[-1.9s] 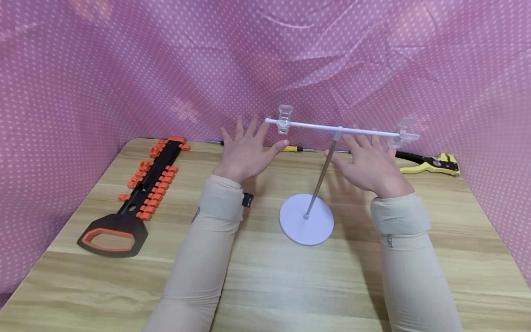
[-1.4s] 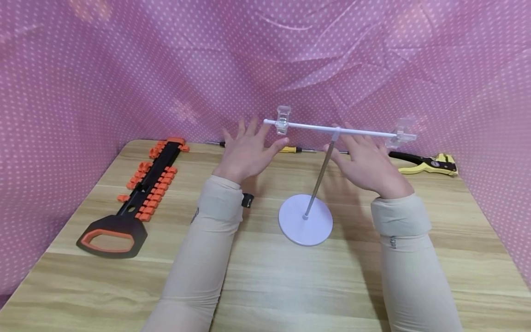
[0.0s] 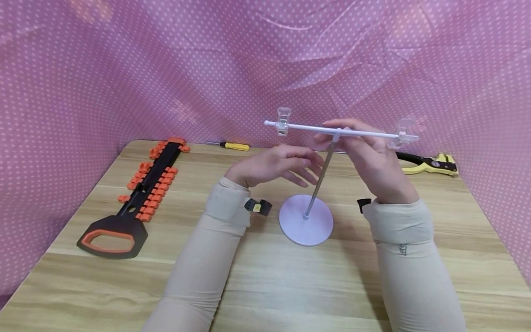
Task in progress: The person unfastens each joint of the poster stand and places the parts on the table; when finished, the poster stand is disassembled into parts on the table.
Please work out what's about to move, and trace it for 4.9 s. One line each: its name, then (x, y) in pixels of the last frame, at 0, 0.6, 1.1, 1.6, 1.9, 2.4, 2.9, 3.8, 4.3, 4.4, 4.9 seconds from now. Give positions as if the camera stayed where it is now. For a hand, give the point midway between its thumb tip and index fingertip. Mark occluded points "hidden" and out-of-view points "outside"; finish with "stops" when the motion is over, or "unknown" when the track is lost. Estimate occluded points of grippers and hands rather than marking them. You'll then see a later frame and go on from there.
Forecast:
white crossbar with clear clips: (338, 132) (339, 132) (342, 129) (340, 130) (348, 123) (348, 122) (350, 123) (338, 172) (340, 188) (340, 190) (340, 192)
left hand: (314, 164) (321, 181) (325, 186) (323, 189) stops
right hand: (327, 131) (322, 143) (324, 144) (325, 143) (333, 137) (333, 132) (335, 130) (333, 174) (342, 193) (338, 193) (336, 192)

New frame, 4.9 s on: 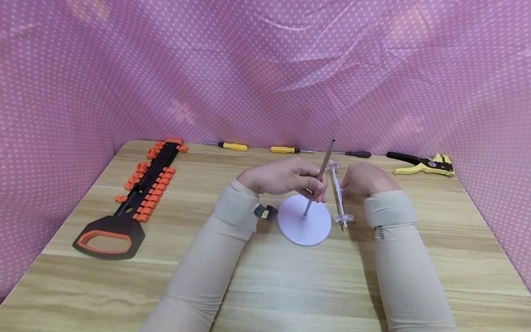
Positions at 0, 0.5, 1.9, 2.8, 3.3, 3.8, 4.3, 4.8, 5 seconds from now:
left hand: (318, 190) (318, 190) (317, 192) (305, 216) (304, 216) (298, 210) stops
right hand: (335, 192) (336, 190) (315, 162) (318, 160) (319, 159) (320, 147) (316, 149) (314, 153) (314, 153)

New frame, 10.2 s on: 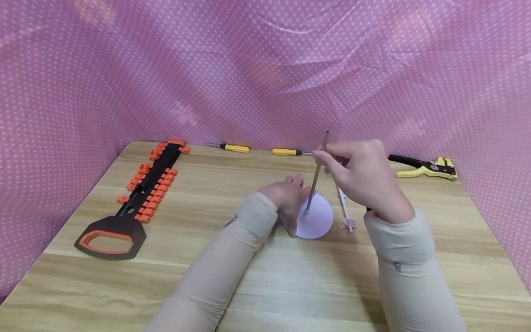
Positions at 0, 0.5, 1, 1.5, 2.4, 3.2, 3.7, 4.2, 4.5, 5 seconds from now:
metal stand pole: (318, 170) (327, 168) (322, 168) (319, 171) (320, 171) (327, 163) (389, 142) (373, 149) (368, 154) (365, 162)
right hand: (315, 162) (324, 156) (318, 157) (316, 162) (316, 158) (325, 146) (396, 119) (379, 121) (372, 124) (366, 131)

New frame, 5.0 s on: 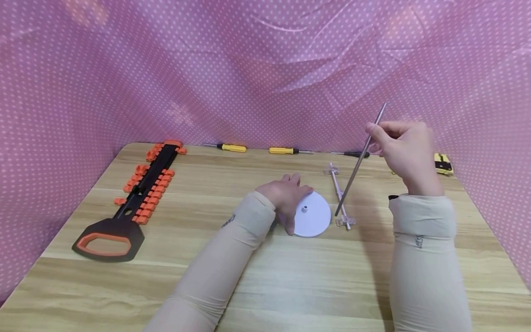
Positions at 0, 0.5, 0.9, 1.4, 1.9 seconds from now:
metal stand pole: (361, 160) (360, 168) (361, 175) (360, 193) (360, 205)
right hand: (361, 128) (361, 134) (360, 141) (355, 162) (353, 177)

